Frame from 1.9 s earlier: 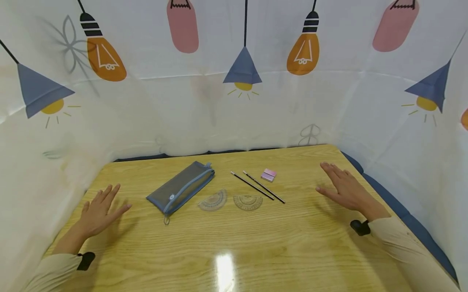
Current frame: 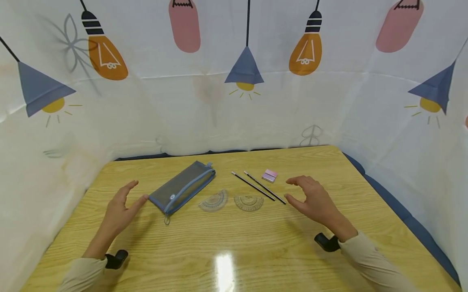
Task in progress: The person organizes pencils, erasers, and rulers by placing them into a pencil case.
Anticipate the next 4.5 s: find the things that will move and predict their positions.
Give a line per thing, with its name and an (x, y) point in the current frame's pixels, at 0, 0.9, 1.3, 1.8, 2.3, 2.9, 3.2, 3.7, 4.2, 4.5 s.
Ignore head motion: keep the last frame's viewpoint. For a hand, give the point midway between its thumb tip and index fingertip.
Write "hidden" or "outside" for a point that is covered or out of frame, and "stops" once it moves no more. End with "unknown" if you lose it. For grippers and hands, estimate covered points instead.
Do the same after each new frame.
left hand: (139, 189) (155, 197) (158, 197) (164, 197) (167, 197) (169, 202) unknown
right hand: (289, 192) (265, 203) (259, 203) (256, 205) (253, 205) (251, 204) (250, 205) (248, 206) stops

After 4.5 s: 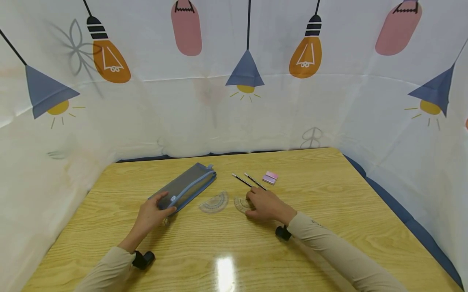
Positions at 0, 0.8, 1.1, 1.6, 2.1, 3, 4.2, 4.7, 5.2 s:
clear plastic protractor: (244, 205) (244, 205) (244, 206) (243, 206) (242, 206) (240, 205) (227, 201) (218, 201) (212, 199)
left hand: (169, 203) (169, 202) (170, 202) (170, 201) (167, 199) (163, 198) stops
right hand: (247, 209) (250, 212) (248, 211) (247, 210) (245, 210) (241, 207) (226, 205) (219, 204) (215, 201)

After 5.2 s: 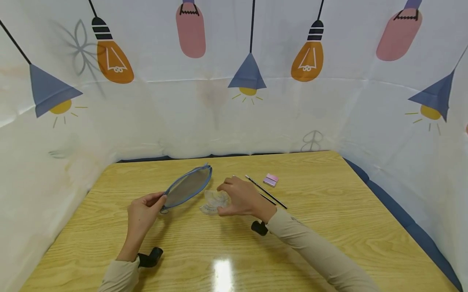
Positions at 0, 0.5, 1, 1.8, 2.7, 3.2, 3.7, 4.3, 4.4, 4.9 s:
clear plastic protractor: (216, 200) (212, 193) (208, 191) (202, 187) (192, 188) (191, 188) stops
right hand: (217, 202) (212, 196) (207, 195) (201, 191) (193, 191) (193, 191) (191, 191) (193, 198) (194, 198) (190, 194)

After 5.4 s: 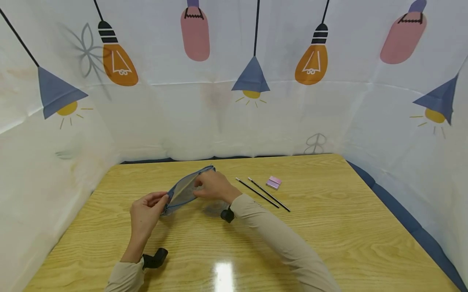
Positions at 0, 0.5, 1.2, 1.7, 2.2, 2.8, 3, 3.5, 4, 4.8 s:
right hand: (192, 192) (194, 190) (198, 188) (203, 191) (207, 195) (211, 201) (212, 203) (215, 208) (217, 211) (218, 211)

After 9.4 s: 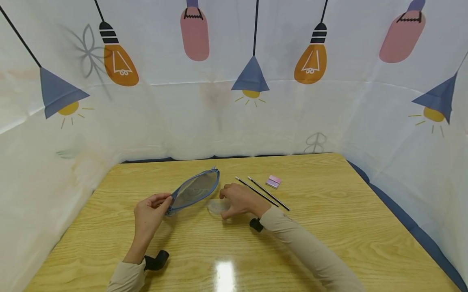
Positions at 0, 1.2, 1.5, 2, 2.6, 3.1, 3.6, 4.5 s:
clear plastic protractor: (219, 207) (223, 204) (224, 203) (219, 199) (213, 195) (209, 194) (206, 194) (203, 196)
right hand: (221, 209) (225, 206) (224, 204) (220, 202) (215, 201) (211, 200) (208, 200) (205, 202)

